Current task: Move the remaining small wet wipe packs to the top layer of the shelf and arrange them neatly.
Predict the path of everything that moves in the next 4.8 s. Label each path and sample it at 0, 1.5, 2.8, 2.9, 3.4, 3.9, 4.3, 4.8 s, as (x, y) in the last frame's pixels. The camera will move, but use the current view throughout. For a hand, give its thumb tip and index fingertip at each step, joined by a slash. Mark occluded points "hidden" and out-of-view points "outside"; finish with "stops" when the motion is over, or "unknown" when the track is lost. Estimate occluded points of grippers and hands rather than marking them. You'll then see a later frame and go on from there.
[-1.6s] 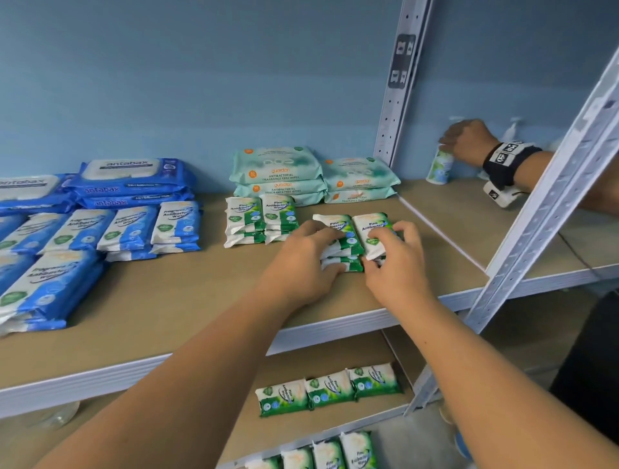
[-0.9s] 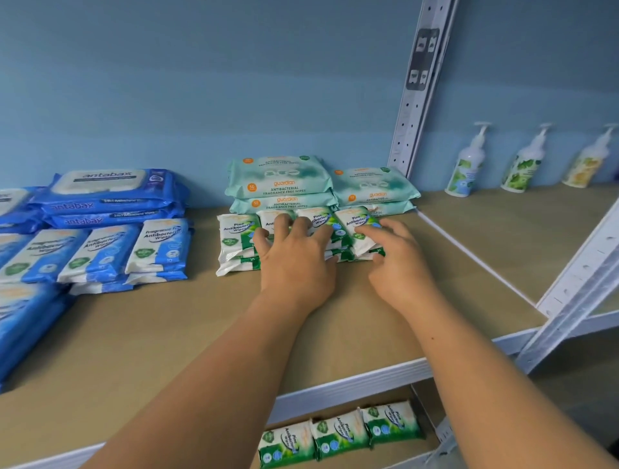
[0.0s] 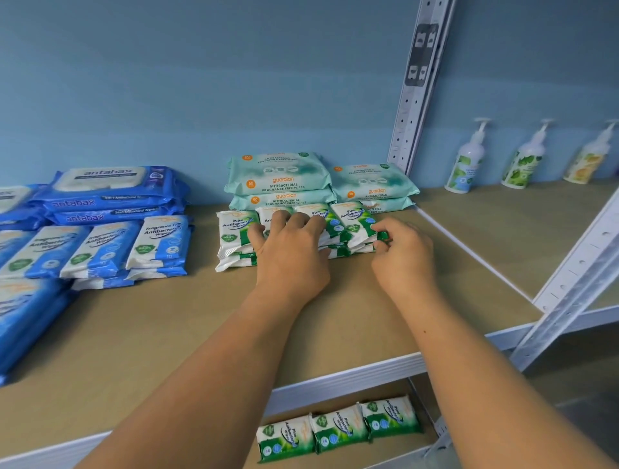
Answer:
stack of small green-white wipe packs: outside outside outside outside outside outside (305, 460) (277, 319)
stack of small green-white wipe packs: outside outside outside outside outside outside (382, 435) (341, 317)
left hand: (320, 250)/(320, 223) outside outside outside outside outside outside (254, 366)/(209, 304)
right hand: (386, 246)/(375, 226) outside outside outside outside outside outside (316, 360)/(376, 276)

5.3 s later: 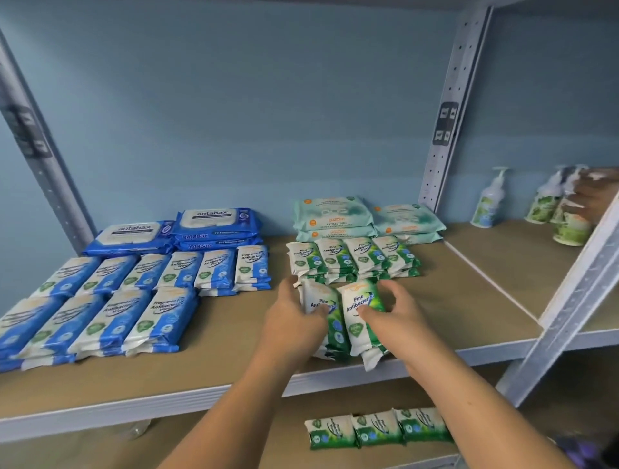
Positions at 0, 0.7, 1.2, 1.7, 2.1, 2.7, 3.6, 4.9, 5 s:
stack of small green-white wipe packs: (324, 317) (316, 327) (331, 324) (425, 312) (458, 285) (421, 249) stops
stack of small green-white wipe packs: (364, 317) (364, 321) (371, 321) (461, 306) (487, 280) (445, 248) (445, 247) (451, 251) (451, 251)
left hand: (324, 303)/(301, 275) (327, 342)/(318, 314) (328, 351)/(333, 310) (410, 335)/(421, 303) (446, 308)/(448, 281) (426, 270)/(422, 252) (432, 262)/(420, 252) outside outside
right hand: (361, 303)/(378, 276) (362, 322)/(358, 298) (368, 352)/(366, 316) (453, 343)/(451, 316) (482, 314)/(480, 282) (451, 278)/(443, 251) (469, 270)/(461, 244) outside outside

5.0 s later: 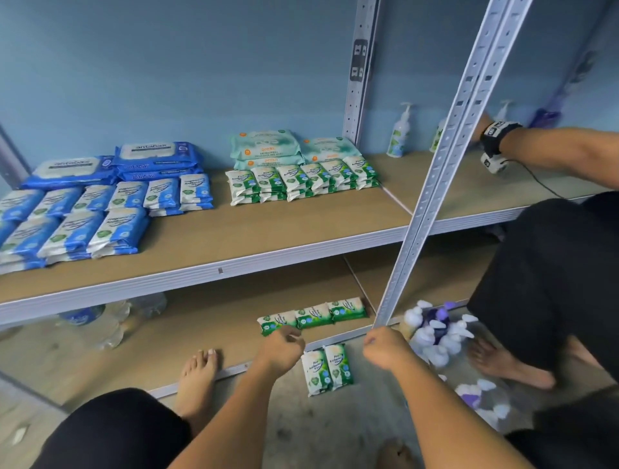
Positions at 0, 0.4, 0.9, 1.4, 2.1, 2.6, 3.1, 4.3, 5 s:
stack of small green-white wipe packs: (316, 371) (316, 371) (316, 377) (316, 382) (305, 334) (271, 262) (249, 238) (255, 232) (255, 222)
stack of small green-white wipe packs: (339, 366) (339, 366) (339, 372) (338, 377) (349, 330) (331, 254) (292, 224) (288, 230) (284, 217)
left hand: (299, 342)/(301, 336) (298, 361)/(293, 356) (317, 358)/(311, 370) (320, 370)/(310, 374) (308, 329)/(284, 309) (272, 255)/(248, 215) (247, 220)/(228, 190) (249, 240)/(249, 216) (249, 231)/(249, 208)
right hand: (373, 352)/(367, 354) (362, 355)/(359, 358) (339, 362)/(341, 362) (336, 367)/(337, 369) (343, 330)/(349, 329) (325, 249)/(327, 247) (285, 208)/(290, 208) (285, 246)/(281, 227) (285, 227)/(276, 215)

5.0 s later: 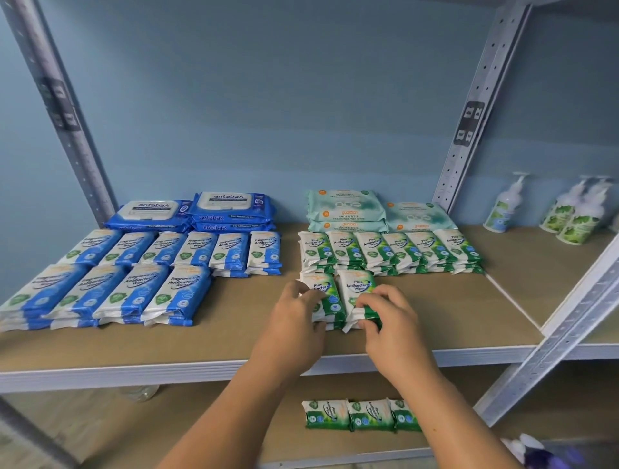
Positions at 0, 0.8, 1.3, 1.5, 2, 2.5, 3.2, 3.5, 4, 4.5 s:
stack of small green-white wipe packs: (326, 414) (326, 414) (326, 414) (326, 414) (326, 414) (335, 412) (316, 413) (325, 426) outside (441, 428)
stack of small green-white wipe packs: (370, 415) (370, 415) (370, 415) (370, 415) (370, 415) (366, 413) (351, 407) (358, 420) outside (511, 410)
left hand: (321, 321)/(324, 291) (319, 318)/(325, 286) (357, 357)/(371, 352) (337, 418)/(347, 416) (319, 412)/(322, 396) (325, 417)/(330, 402) (310, 414)/(304, 406) (326, 427)/(317, 422) outside (465, 441)/(408, 352)
right hand: (365, 322)/(356, 305) (384, 321)/(369, 294) (424, 351)/(418, 341) (435, 396)/(430, 394) (399, 442)/(391, 460) (370, 403)/(365, 424) (349, 403)/(356, 409) (356, 415)/(370, 418) (430, 466)/(452, 442) (519, 377)/(534, 348)

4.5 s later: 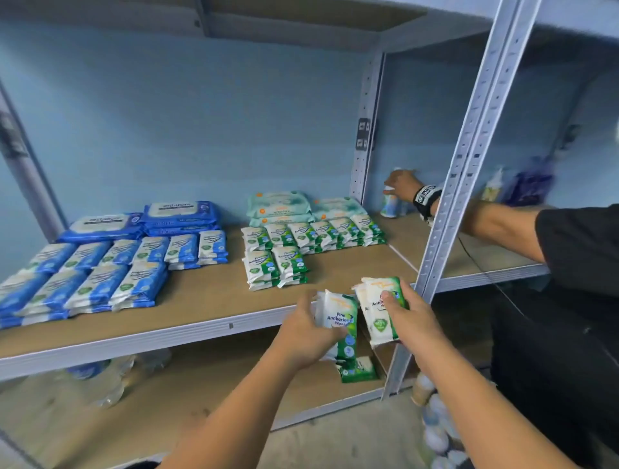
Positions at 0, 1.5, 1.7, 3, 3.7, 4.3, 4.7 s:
stack of small green-white wipe packs: (337, 325) (331, 275) (331, 274) (317, 258) stops
stack of small green-white wipe packs: (381, 309) (357, 269) (357, 268) (340, 253) stops
left hand: (350, 329)/(320, 289) (333, 288)/(336, 264) (338, 287)/(335, 263) (314, 275)/(320, 248) (329, 279)/(332, 275) (286, 361)/(286, 361) (298, 376)/(289, 365)
right hand: (384, 289)/(397, 274) (361, 273)/(355, 265) (367, 277)/(360, 265) (354, 268)/(346, 254) (364, 306)/(371, 303) (364, 384)/(359, 383) (352, 364)/(351, 379)

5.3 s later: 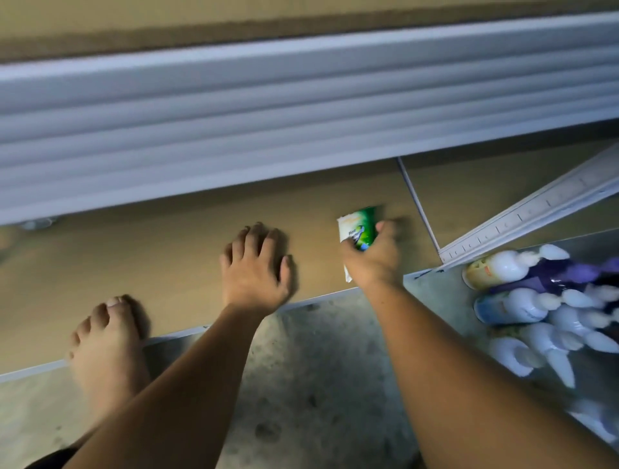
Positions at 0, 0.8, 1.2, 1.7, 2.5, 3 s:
stack of small green-white wipe packs: (358, 235) outside hidden outside hidden outside
left hand: (283, 261)/(270, 239) (375, 354)/(388, 265) unknown
right hand: (347, 238)/(372, 228) outside unknown

